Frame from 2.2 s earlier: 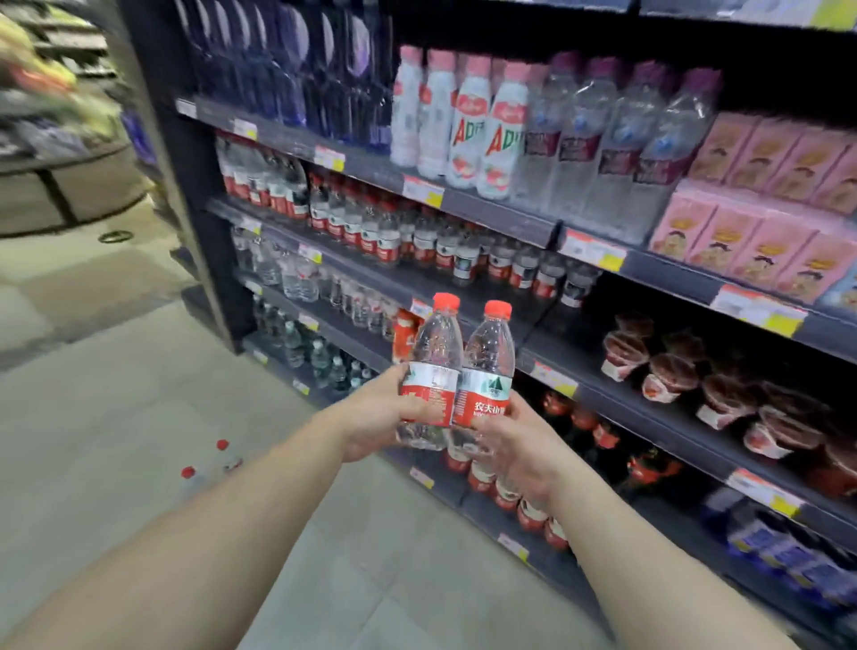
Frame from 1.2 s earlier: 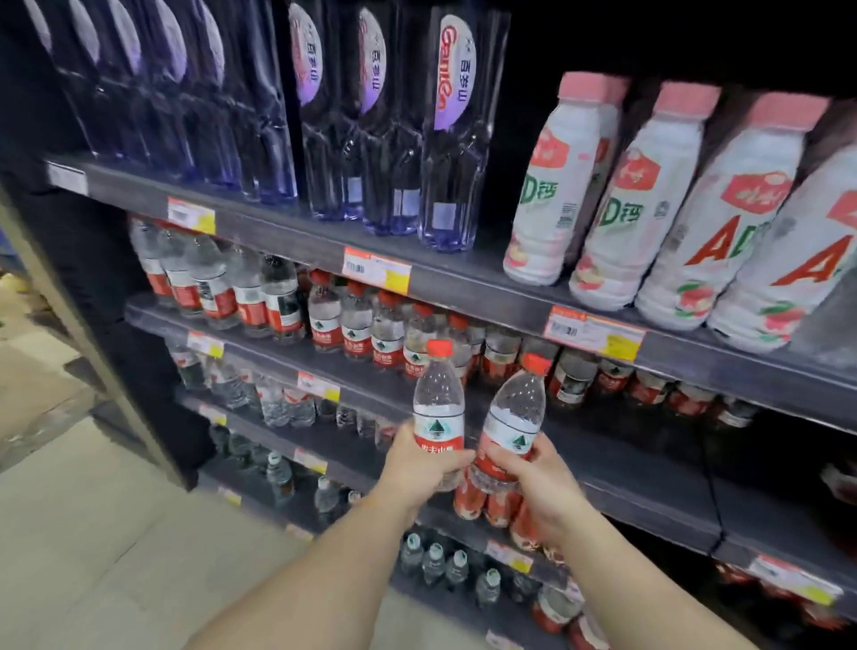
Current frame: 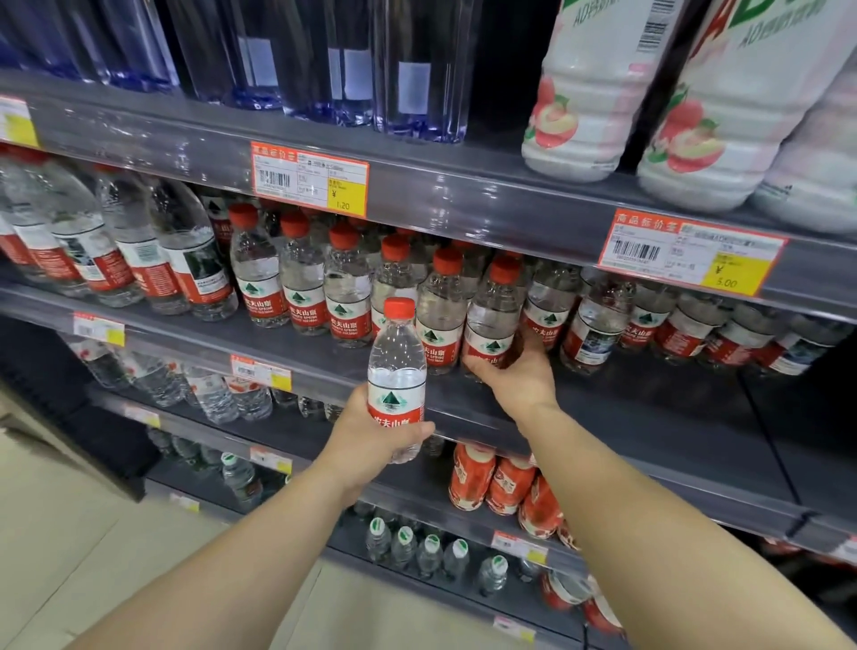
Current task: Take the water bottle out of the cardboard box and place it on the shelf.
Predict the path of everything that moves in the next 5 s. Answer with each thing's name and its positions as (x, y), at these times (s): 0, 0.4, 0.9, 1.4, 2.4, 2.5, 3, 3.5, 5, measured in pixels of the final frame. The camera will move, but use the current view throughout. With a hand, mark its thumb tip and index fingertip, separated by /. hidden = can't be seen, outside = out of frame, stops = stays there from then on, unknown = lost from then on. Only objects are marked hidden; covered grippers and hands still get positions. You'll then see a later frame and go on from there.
small red-capped water bottle: (396, 379) (486, 367) (558, 352) (541, 335) stops
left hand: (430, 432)/(402, 393) (507, 446)/(477, 373) (472, 404)/(445, 352) (454, 423)/(428, 369) outside unknown
right hand: (465, 355)/(506, 323) (453, 411)/(485, 363) (530, 375)/(558, 353) (515, 361)/(550, 337) outside unknown

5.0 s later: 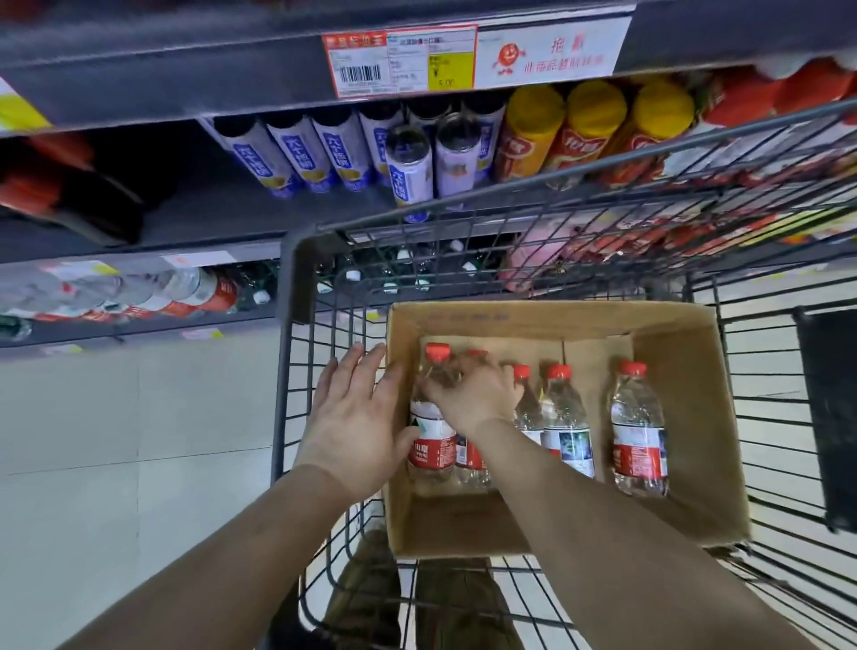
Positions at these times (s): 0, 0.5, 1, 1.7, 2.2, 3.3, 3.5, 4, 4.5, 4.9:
small red-capped water bottle: (433, 413) (436, 381) (406, 349) (354, 380) hidden outside outside outside outside outside
small red-capped water bottle: (471, 436) (471, 436) (461, 418) (483, 407) hidden hidden outside outside outside outside
left hand: (423, 416)/(399, 346) (473, 455)/(445, 402) (435, 408)/(410, 377) (424, 487)/(404, 409) unknown
right hand: (420, 371)/(441, 373) (503, 333)/(488, 317) (444, 433)/(489, 398) (453, 435)/(426, 371) unknown

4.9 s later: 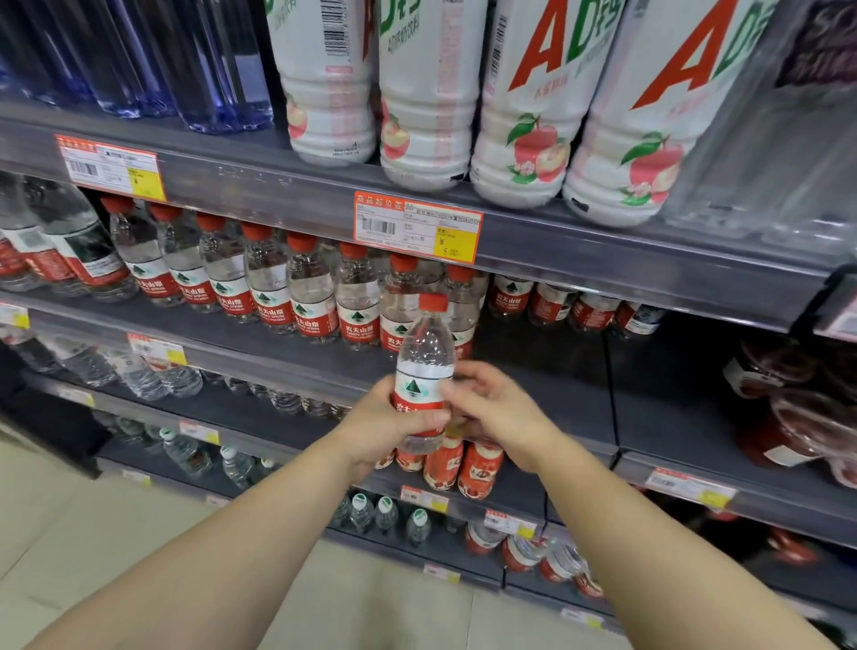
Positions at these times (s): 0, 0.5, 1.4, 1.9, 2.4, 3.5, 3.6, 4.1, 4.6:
small red-capped water bottle: (423, 374) (523, 334) (507, 306) (519, 312) stops
left hand: (456, 421)/(430, 383) (466, 397)/(441, 351) (443, 392)/(422, 350) (648, 475)/(609, 415) unknown
right hand: (436, 386)/(443, 368) (503, 353)/(526, 330) (503, 326)/(531, 297) (695, 471)/(719, 436) unknown

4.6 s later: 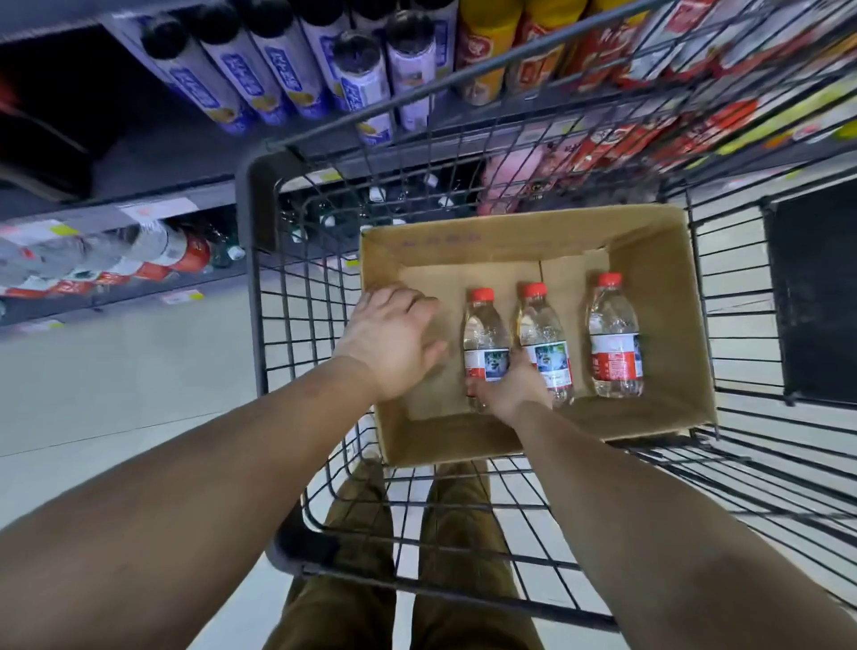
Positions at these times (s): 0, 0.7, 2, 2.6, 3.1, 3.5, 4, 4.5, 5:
small red-capped water bottle: (485, 348) (485, 301) (320, 351) hidden hidden hidden hidden outside outside
small red-capped water bottle: (544, 346) (544, 346) (450, 352) hidden hidden outside outside outside outside
left hand: (447, 338)/(438, 292) (494, 332)/(482, 315) (364, 412)/(359, 359) unknown
right hand: (470, 377)/(503, 358) (480, 353)/(464, 321) (398, 442)/(394, 371) unknown

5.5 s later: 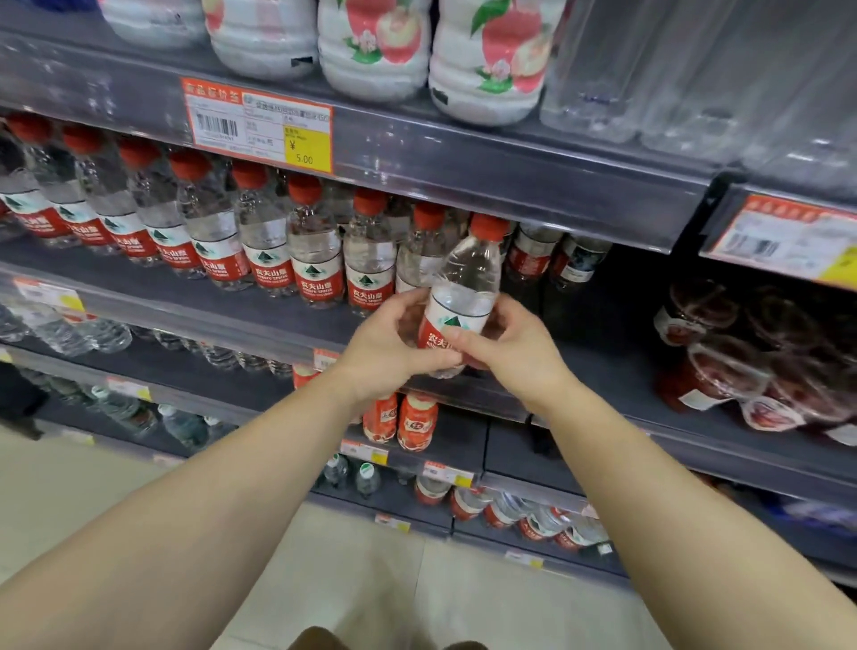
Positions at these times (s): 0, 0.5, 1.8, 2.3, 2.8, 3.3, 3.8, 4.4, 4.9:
small red-capped water bottle: (461, 296) (488, 267) (508, 268) stops
left hand: (458, 361)/(434, 297) (403, 343)/(391, 310) outside/(849, 551) unknown
right hand: (444, 335)/(458, 302) (473, 290)/(499, 259) outside unknown

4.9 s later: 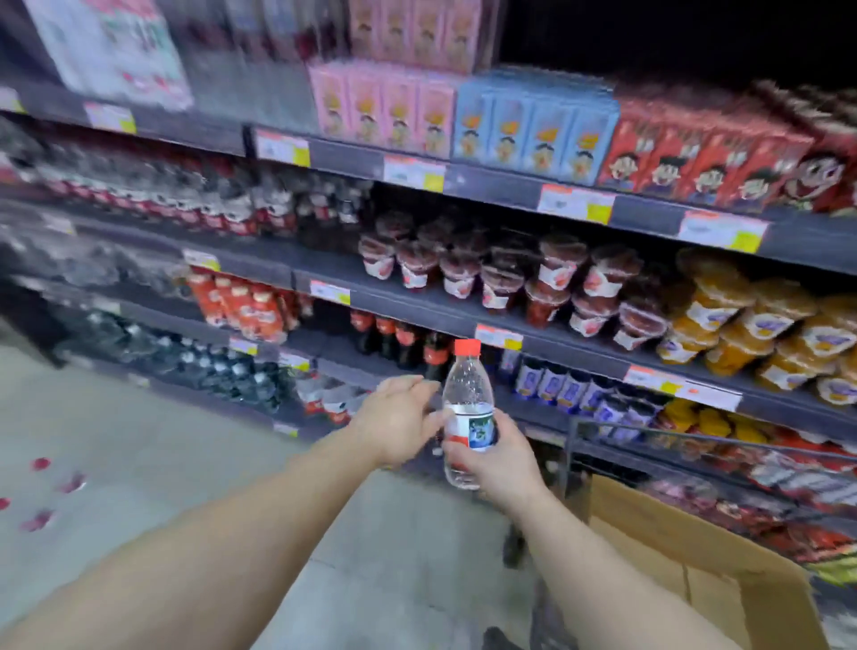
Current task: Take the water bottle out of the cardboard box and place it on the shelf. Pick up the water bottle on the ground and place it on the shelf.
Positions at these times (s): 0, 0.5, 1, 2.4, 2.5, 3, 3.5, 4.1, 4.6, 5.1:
small red-capped water bottle: (467, 414) (260, 297) (243, 233) (278, 213) (278, 214) (273, 212) (243, 203) (243, 203) hidden hidden
left hand: (446, 412)/(433, 382) (245, 312)/(261, 300) (227, 236)/(242, 236) (232, 238)/(236, 230) (232, 240)/(236, 233) (228, 240)/(230, 232) (193, 234)/(198, 218) outside outside outside
right hand: (446, 450)/(466, 421) (236, 341)/(262, 302) (220, 266)/(248, 239) (260, 240)/(289, 227) (261, 239)/(288, 227) (259, 237)/(283, 225) (217, 231)/(248, 221) (26, 278)/(68, 253) outside outside

